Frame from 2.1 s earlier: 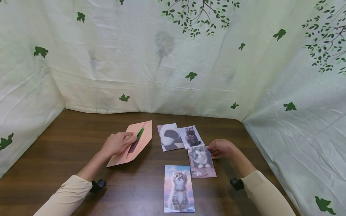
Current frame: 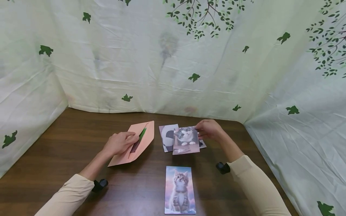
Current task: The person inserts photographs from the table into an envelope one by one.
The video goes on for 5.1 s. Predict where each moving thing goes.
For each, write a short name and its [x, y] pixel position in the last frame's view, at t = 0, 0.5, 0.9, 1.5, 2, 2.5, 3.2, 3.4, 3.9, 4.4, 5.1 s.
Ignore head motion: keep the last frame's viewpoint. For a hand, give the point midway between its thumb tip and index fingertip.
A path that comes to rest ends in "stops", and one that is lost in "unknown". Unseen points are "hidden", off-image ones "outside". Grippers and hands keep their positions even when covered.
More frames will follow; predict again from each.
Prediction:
gray and white cat photo: [186, 140] [178, 136] [170, 133] [160, 133] [155, 136] [152, 138] [150, 138] [149, 138] [148, 137] [147, 138] [144, 139]
right hand: [190, 127] [184, 123] [176, 122] [166, 123] [161, 125] [159, 126] [156, 125] [156, 125] [156, 124] [154, 125] [149, 125]

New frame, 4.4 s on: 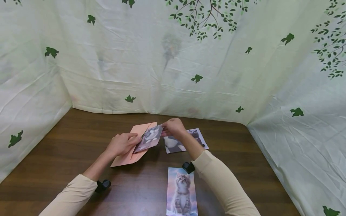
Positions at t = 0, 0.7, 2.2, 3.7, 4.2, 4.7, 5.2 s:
gray and white cat photo: [149, 139] [147, 139] [143, 141] [140, 144] stops
right hand: [156, 126] [151, 126] [145, 131] [141, 133] [141, 133] [147, 131] [155, 129]

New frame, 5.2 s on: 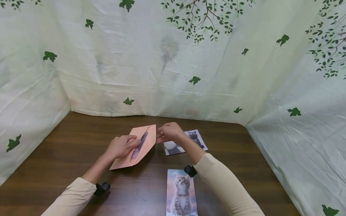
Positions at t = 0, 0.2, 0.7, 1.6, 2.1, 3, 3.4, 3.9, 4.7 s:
pastel sky kitten photo: [181, 193] [181, 193] [181, 193] [181, 193] [181, 193] [181, 193] [181, 193] [181, 192] [182, 179]
right hand: [153, 131] [156, 131] [164, 136] [180, 152] [183, 161] [187, 168] [187, 171] [187, 170] [186, 160]

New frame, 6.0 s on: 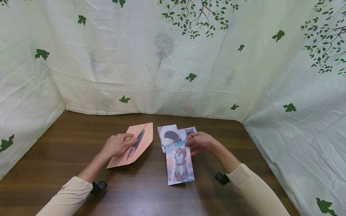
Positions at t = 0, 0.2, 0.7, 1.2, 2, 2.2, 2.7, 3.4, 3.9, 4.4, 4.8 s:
pastel sky kitten photo: [180, 163] [179, 159] [172, 148] [165, 139] [154, 136] [152, 138] [148, 140] [145, 140] [144, 140] [142, 140] [140, 141]
right hand: [181, 144] [180, 141] [177, 131] [173, 124] [162, 123] [160, 124] [157, 127] [153, 127] [151, 126] [148, 127] [146, 128]

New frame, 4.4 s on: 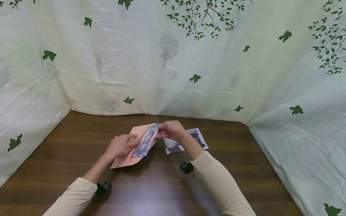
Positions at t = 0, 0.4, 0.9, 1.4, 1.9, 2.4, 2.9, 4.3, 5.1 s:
pastel sky kitten photo: [146, 141] [144, 142] [142, 142] stops
right hand: [152, 128] [150, 129] [146, 129] [144, 131] [143, 132] [142, 132] [141, 132] [142, 130] [149, 128]

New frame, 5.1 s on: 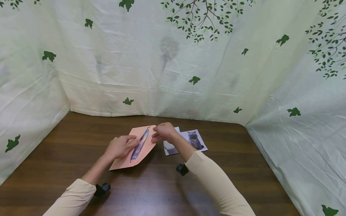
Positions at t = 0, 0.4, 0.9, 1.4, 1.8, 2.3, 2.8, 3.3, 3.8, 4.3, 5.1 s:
right hand: [149, 129] [152, 128] [162, 126] [172, 126] [179, 127] [189, 128] [198, 132] [201, 135] stops

